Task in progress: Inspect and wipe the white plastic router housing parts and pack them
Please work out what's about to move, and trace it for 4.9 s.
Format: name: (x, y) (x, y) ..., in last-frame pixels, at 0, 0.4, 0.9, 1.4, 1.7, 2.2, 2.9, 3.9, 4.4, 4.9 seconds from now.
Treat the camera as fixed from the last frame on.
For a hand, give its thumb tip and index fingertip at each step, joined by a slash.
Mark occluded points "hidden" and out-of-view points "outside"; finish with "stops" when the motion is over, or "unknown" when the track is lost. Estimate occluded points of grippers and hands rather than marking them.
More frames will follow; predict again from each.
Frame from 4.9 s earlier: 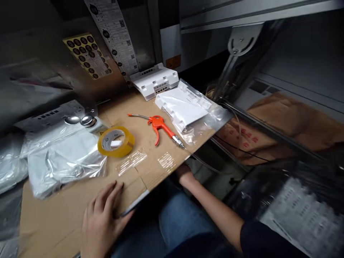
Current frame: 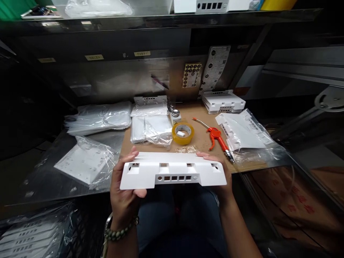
white plastic router housing: (173, 171) (182, 171) (169, 161) (164, 167) (162, 168) (168, 171) (166, 171) (150, 168) (125, 172) (129, 171)
small white wiping pad: (182, 133) (182, 133) (182, 133) (182, 133) (182, 133) (182, 133) (182, 133) (179, 131) (178, 130) (175, 115)
left hand: (144, 192)/(133, 157) (107, 166)/(133, 148) (114, 163)/(146, 154) (100, 178)/(141, 153) (101, 178)/(138, 157) (147, 160)/(144, 159) (148, 167)/(146, 162) (129, 166)/(138, 158) (101, 179)/(107, 165) (109, 177)/(112, 165)
right hand: (203, 170)/(205, 160) (216, 173)/(213, 164) (224, 164)/(209, 158) (210, 172)/(206, 160) (210, 174)/(206, 162) (207, 173)/(207, 156) (209, 163)/(204, 155) (191, 165)/(182, 161) (179, 130)/(178, 129) (173, 114)/(178, 109)

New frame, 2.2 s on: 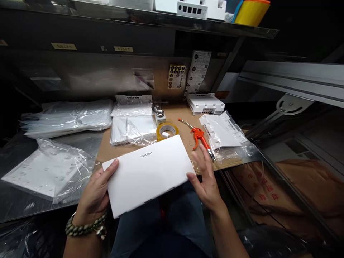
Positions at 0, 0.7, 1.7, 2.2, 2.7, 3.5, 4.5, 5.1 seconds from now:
white plastic router housing: (149, 174) (146, 174) (130, 172) (101, 178) (105, 177) (110, 178) hidden (109, 154)
small white wiping pad: (166, 134) (166, 134) (164, 132) (163, 131) (159, 115) (158, 114) (159, 113) (97, 191)
left hand: (125, 164)/(123, 162) (125, 171)/(125, 166) (105, 172)/(117, 162) (67, 190)/(77, 172) (78, 187)/(85, 172) (84, 188)/(92, 173) unknown
right hand: (188, 174)/(188, 156) (190, 163)/(186, 155) (173, 166)/(163, 163) (163, 130)/(163, 130) (157, 115)/(162, 110) (156, 116)/(161, 111) (161, 112)/(160, 113) (100, 192)/(95, 187)

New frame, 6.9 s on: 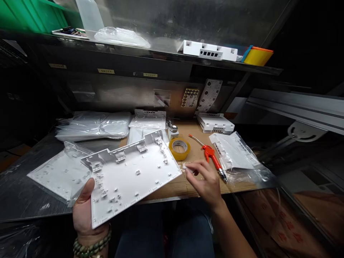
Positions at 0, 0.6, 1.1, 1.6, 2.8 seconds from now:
white plastic router housing: (132, 177) (136, 183) (143, 193) (156, 190) (137, 184)
small white wiping pad: (185, 168) (194, 159) (190, 148) (170, 154) hidden
left hand: (90, 179)/(102, 168) (95, 184)/(105, 169) (111, 191)/(115, 181) (141, 188)/(136, 165) (81, 178)/(121, 162)
right hand: (189, 172)/(186, 169) (197, 161)/(194, 158) (190, 149)/(188, 147) (174, 158)/(171, 153) (183, 145)/(183, 143)

